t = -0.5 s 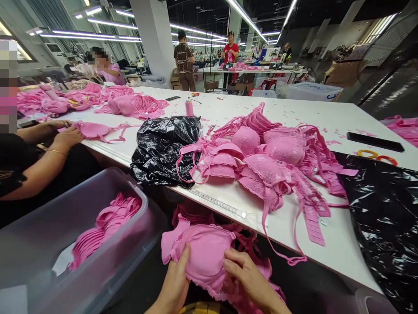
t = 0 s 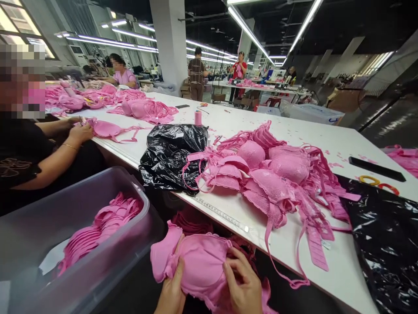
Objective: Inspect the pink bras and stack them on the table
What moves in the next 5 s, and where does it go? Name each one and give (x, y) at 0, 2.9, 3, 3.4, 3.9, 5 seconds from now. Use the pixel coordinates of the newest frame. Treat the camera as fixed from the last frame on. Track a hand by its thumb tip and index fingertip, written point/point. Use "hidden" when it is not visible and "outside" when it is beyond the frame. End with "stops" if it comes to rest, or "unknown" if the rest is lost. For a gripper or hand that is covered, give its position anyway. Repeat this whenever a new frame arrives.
pink lace bra: (199, 264) (263, 174) (270, 161) (257, 176) (264, 176) (264, 176)
pink lace bra: hidden hidden hidden hidden (225, 286) (209, 290)
left hand: (184, 253)/(191, 246) (198, 165)/(218, 166) (204, 145)/(225, 141) (218, 165)/(243, 156) (206, 269)/(208, 273) (191, 272)/(195, 268)
right hand: (224, 262)/(221, 270) (370, 179)/(338, 170) (373, 171)/(346, 161) (299, 207)/(289, 201) (242, 288)/(234, 288) outside/(226, 293)

